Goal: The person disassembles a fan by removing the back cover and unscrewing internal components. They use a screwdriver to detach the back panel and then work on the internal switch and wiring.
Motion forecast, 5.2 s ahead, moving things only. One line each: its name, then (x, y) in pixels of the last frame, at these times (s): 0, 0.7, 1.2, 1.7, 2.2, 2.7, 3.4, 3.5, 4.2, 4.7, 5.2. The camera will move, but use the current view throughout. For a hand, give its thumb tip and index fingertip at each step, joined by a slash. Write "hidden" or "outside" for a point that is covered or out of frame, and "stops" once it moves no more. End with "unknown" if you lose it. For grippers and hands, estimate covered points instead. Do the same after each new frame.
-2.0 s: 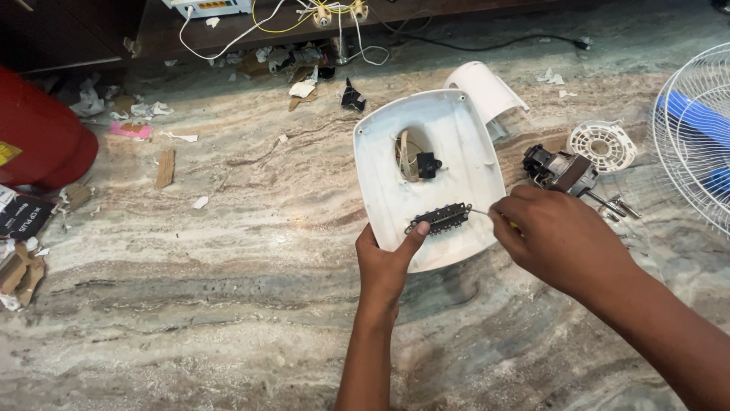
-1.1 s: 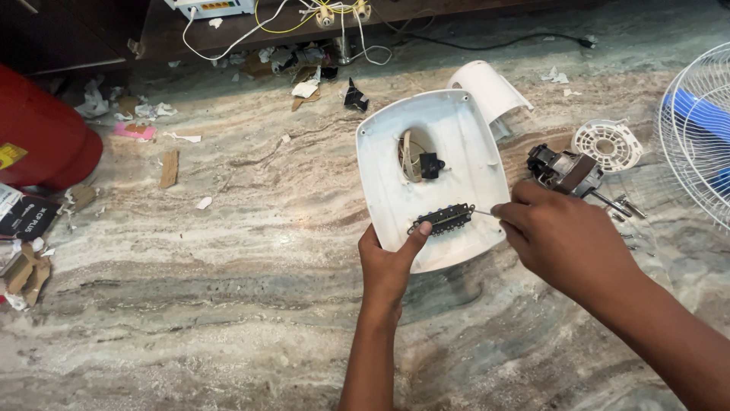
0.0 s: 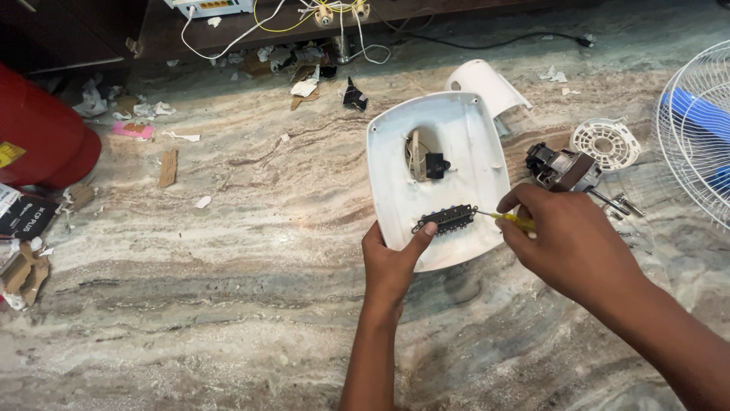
yellow-handled screwdriver: (513, 219) (509, 216) (511, 216) (511, 218) (509, 216) (511, 214) (506, 215) (497, 213) (485, 215) (518, 225) (520, 228)
left hand: (434, 225)/(419, 216) (430, 225)/(417, 216) (433, 224)/(420, 216) (432, 225)/(419, 217) (432, 224)/(419, 216) (428, 222)/(416, 213) (429, 223)/(416, 215) (430, 223)/(417, 214) (430, 223)/(419, 215) (429, 221)/(418, 213) (412, 211)/(415, 213)
right hand: (504, 227)/(510, 212) (497, 223)/(506, 220) (493, 222)/(510, 218) (496, 229)/(511, 224) (495, 229)/(506, 220) (498, 228)/(509, 218) (488, 221)/(489, 204) (484, 218)/(484, 207) (482, 222)/(482, 209) (508, 233)/(513, 214) (511, 236)/(513, 217)

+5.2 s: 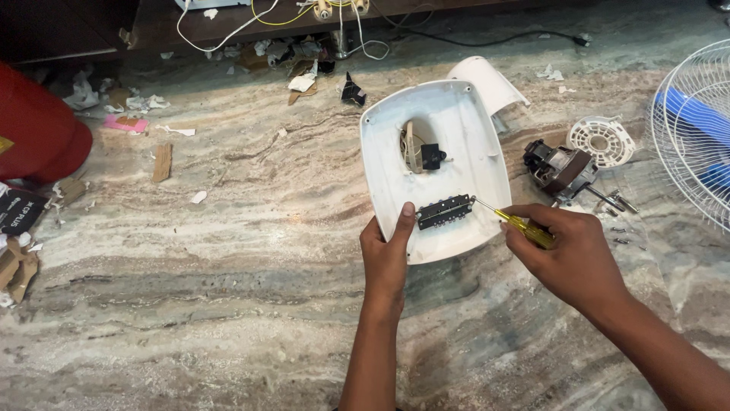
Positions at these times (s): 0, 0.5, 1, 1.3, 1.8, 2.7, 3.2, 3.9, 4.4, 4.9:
yellow-handled screwdriver: (517, 223) (517, 223) (519, 224) (517, 224) (515, 216) (514, 212) (513, 217) (510, 221) (516, 241) (476, 257)
small metal screw: (473, 199) (474, 199) (475, 199) (476, 204) (474, 205) (474, 202) (476, 205) (471, 207) (457, 241) hidden
right hand: (508, 231)/(509, 213) (509, 230)/(510, 212) (509, 232)/(508, 213) (501, 232)/(509, 220) (509, 228)/(505, 212) (509, 223)/(508, 208) (504, 227)/(504, 215) (500, 231)/(496, 214) (478, 257)/(489, 228) (462, 266)/(453, 241)

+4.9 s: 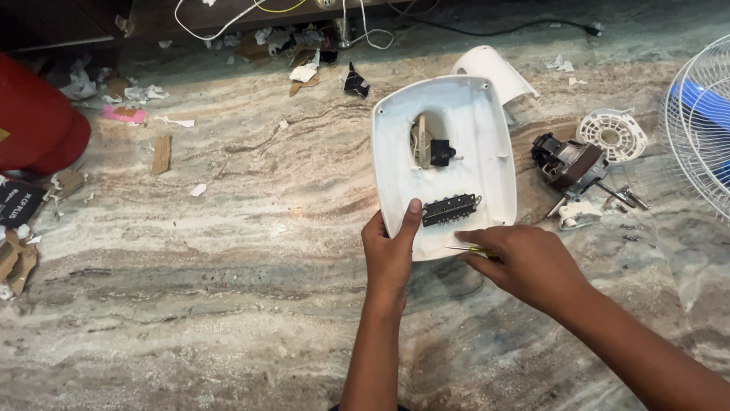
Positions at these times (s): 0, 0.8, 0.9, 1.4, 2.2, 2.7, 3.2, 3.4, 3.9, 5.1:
white plastic fan base: (445, 168) (455, 176) (454, 175) (444, 168) (442, 168) (443, 171) (461, 174) (453, 175) (464, 188) (484, 247)
yellow-handled screwdriver: (479, 251) (477, 241) (481, 242) (647, 244) (568, 238) (457, 221) (493, 208) (509, 203) (488, 228) (670, 259)
black switch with blue buttons: (449, 209) (454, 217) (453, 216) (449, 209) (447, 207) (439, 216) (459, 209) (475, 205) (471, 243) (493, 289)
left hand: (417, 201)/(420, 207) (423, 205)/(427, 213) (423, 204)/(424, 212) (415, 201)/(419, 208) (398, 199)/(414, 204) (386, 199)/(413, 203) (396, 201)/(420, 220) (393, 203)/(417, 206) (407, 223)/(425, 216) (513, 210)/(526, 138)
right hand: (465, 261)/(456, 235) (460, 269)/(471, 254) (462, 267)/(474, 258) (619, 249)/(620, 242) (526, 234)/(526, 223) (445, 231)/(441, 206) (473, 214)/(471, 200) (477, 202)/(471, 200) (469, 251)/(471, 218) (696, 215)/(649, 201)

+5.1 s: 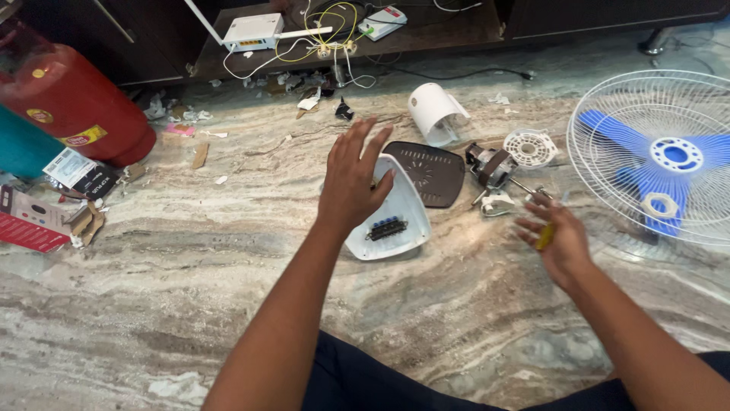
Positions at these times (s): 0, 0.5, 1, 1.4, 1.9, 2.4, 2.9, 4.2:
white plastic fan base: (389, 208) (389, 208) (394, 202) (386, 175) stops
yellow-handled screwdriver: (545, 236) (498, 215) (444, 233) (454, 213) stops
black switch with blue buttons: (387, 228) (387, 228) (390, 221) (388, 197) stops
left hand: (392, 172)/(385, 126) (356, 237)/(319, 221) (384, 247)/(371, 229) (383, 226)/(366, 204) (383, 234)/(365, 206) (385, 230)/(365, 207) (385, 227)/(366, 207) (389, 232)/(362, 202)
right hand: (552, 201)/(531, 196) (483, 215)/(474, 217) (416, 238)/(424, 226) (421, 221)/(429, 213) stops

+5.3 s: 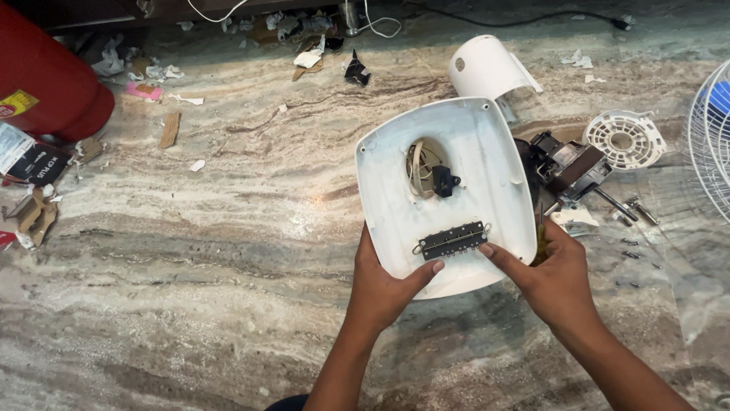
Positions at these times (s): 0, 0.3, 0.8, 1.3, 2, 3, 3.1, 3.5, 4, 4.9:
white plastic fan base: (446, 199) (444, 197) (447, 198) (448, 198) (444, 199) (421, 188) (418, 179) (416, 175) (400, 160) (408, 160)
yellow-handled screwdriver: (541, 243) (539, 245) (541, 241) (541, 241) (538, 245) (640, 220) (672, 233) (663, 272) (656, 272) (597, 262)
black switch with blue buttons: (452, 240) (452, 239) (454, 241) (455, 243) (453, 242) (436, 230) (436, 223) (435, 218) (427, 199) (430, 200)
left hand: (441, 264)/(399, 214) (436, 255)/(400, 215) (437, 258)/(398, 213) (421, 251)/(395, 209) (433, 250)/(404, 218) (416, 239)/(382, 208) (415, 233)/(382, 204) (413, 227)/(378, 200) (412, 236)/(374, 200) (404, 227)/(380, 200)
right hand: (487, 250)/(502, 226) (487, 250)/(500, 226) (489, 248)/(502, 225) (489, 248)/(502, 224) (487, 248)/(499, 228) (601, 237)/(613, 235) (648, 257)/(655, 252) (653, 295)/(659, 273) (644, 289)/(655, 285) (565, 263)/(564, 259)

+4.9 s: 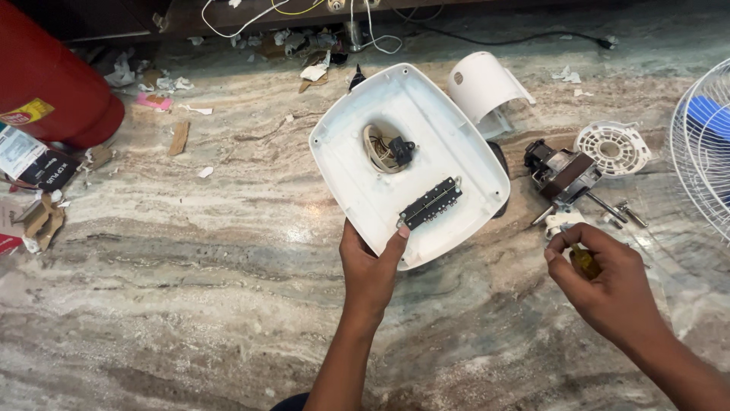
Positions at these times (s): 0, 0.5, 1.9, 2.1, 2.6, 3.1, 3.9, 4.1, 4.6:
white plastic fan base: (409, 167) (417, 170) (436, 173) (438, 174) (437, 174) (441, 176) (437, 173) stops
yellow-handled screwdriver: (583, 259) (559, 270) (439, 226) (439, 226) (432, 224) (435, 220) (435, 206) (436, 215) (426, 219)
black switch with blue buttons: (430, 203) (437, 209) hidden hidden hidden hidden (427, 224) (421, 220) hidden
left hand: (406, 228)/(383, 204) (413, 235)/(388, 203) (419, 231)/(405, 204) (419, 232)/(405, 204) (410, 227)/(402, 202) (413, 229)/(405, 202) (408, 229)/(398, 199) stops
right hand: (554, 261)/(553, 258) (513, 274)/(517, 262) (427, 241)/(440, 222) (432, 242)/(439, 223) (432, 240)/(435, 219) (432, 233)/(439, 218) (426, 225)/(432, 211) (425, 231)/(430, 220) (422, 235)/(428, 219)

